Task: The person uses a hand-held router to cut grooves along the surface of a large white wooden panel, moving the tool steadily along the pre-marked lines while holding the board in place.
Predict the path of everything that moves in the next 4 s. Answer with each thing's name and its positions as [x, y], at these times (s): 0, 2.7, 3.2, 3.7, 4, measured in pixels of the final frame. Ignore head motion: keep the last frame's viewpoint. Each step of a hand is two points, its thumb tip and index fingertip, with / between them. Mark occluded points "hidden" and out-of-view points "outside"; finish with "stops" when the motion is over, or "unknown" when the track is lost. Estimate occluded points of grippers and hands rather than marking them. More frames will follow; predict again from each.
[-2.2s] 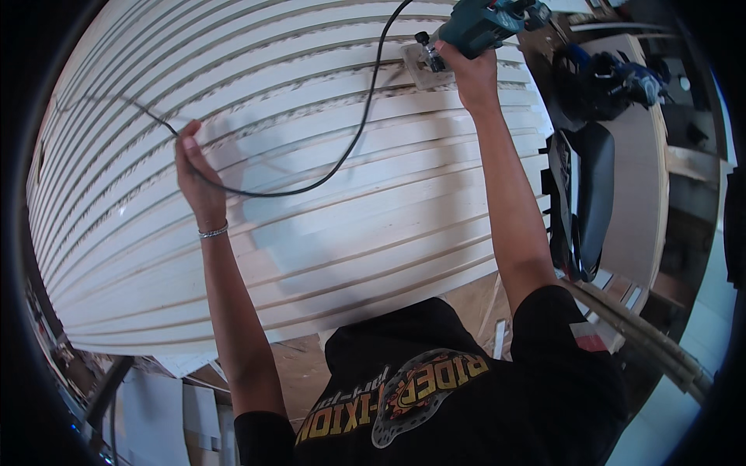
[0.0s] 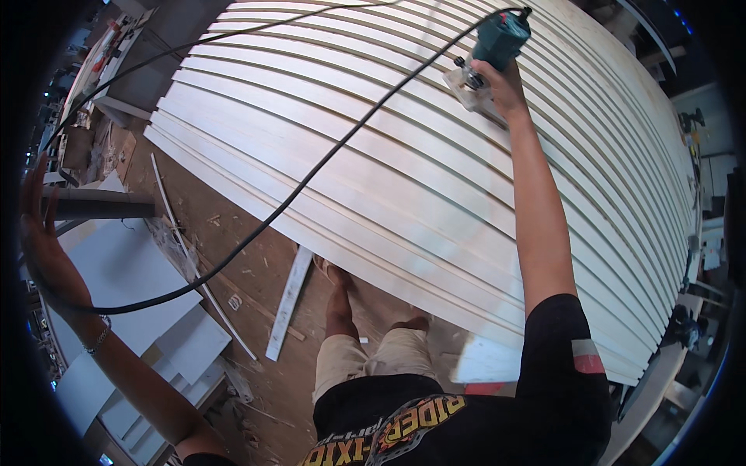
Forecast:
teal hand-held router: [495, 49] [202, 14] [201, 12] [212, 14] [222, 16]
right hand: [474, 63]/[477, 50] [198, 25]/[210, 12] [197, 25]/[209, 9] [205, 27]/[217, 17] [212, 26]/[227, 14]

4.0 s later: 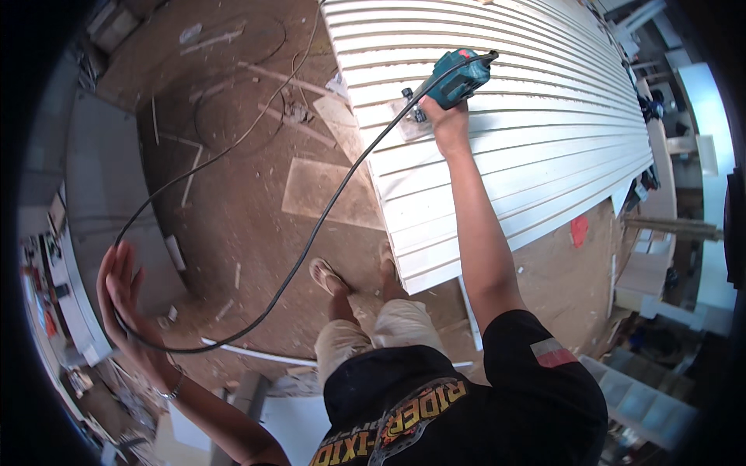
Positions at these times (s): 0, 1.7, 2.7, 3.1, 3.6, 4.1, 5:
teal hand-held router: [452, 83] [486, 80] [553, 88] [570, 91] [589, 97] [602, 100] [616, 101]
black power cord: [239, 334] [345, 342] [516, 231] [494, 217] [491, 203] [566, 184] [600, 176]
left hand: [105, 279]/[110, 248] [157, 244]/[166, 102] [501, 182]/[508, 167] [468, 182]/[478, 150] [466, 181]/[473, 151] [557, 161]/[553, 151] [594, 160]/[593, 150]
right hand: [420, 97]/[435, 79] [458, 90]/[480, 75] [537, 88]/[550, 86] [558, 92]/[571, 91] [578, 97]/[587, 96] [595, 99]/[603, 99] [612, 104]/[616, 102]

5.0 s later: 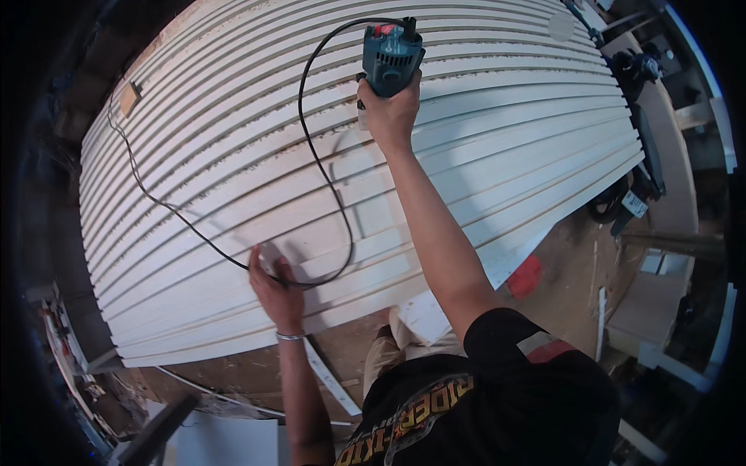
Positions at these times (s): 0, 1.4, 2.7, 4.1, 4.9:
teal hand-held router: [389, 64] [542, 57] [607, 71] [634, 79] [637, 78]
black power cord: [321, 282] [490, 186] [576, 137] [551, 91] [551, 90]
left hand: [281, 260]/[256, 246] [433, 151]/[419, 129] [552, 91]/[547, 77] [538, 89]/[537, 73] [539, 87]/[537, 73]
right hand: [363, 83]/[395, 65] [529, 66]/[540, 54] [597, 73]/[606, 68] [625, 74]/[635, 77] [626, 73]/[634, 75]

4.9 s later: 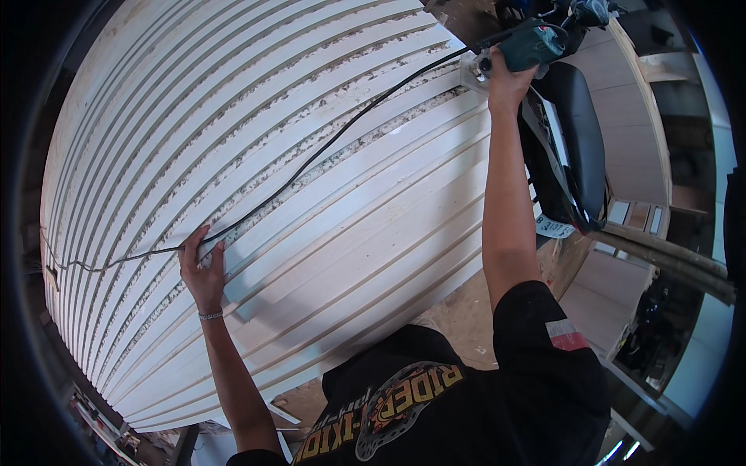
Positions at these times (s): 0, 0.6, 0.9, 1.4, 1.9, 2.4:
teal hand-held router: [525, 50] [522, 52] [521, 49] [516, 40] [512, 40] [503, 43]
right hand: [493, 48]/[520, 45] [493, 52]/[519, 47] [491, 49]/[516, 42] [486, 41]/[509, 34] [488, 39]/[512, 32] [485, 39]/[503, 32]

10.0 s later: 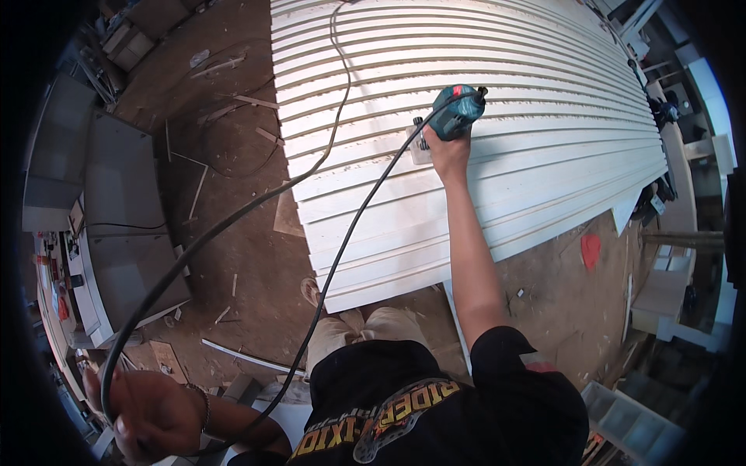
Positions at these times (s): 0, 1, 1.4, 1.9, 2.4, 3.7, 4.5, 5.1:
teal hand-held router: [451, 115] [546, 111] [567, 114] [594, 117] [609, 118] [640, 121] [649, 122] [655, 126]
black power cord: [270, 408] [394, 219] [394, 219] [394, 219] [462, 166] [596, 132] [604, 120] [610, 115]
left hand: [121, 417]/[99, 381] [430, 150]/[429, 128] [426, 148]/[427, 130] [457, 141]/[457, 125] [539, 132]/[538, 119] [595, 127]/[595, 117] [619, 128]/[614, 120] [623, 124]/[618, 122]
right hand: [425, 128]/[446, 111] [526, 114]/[544, 108] [551, 115]/[567, 111] [581, 115]/[593, 114] [601, 116]/[609, 116] [634, 120]/[639, 120] [645, 123]/[649, 123] [652, 124]/[655, 125]

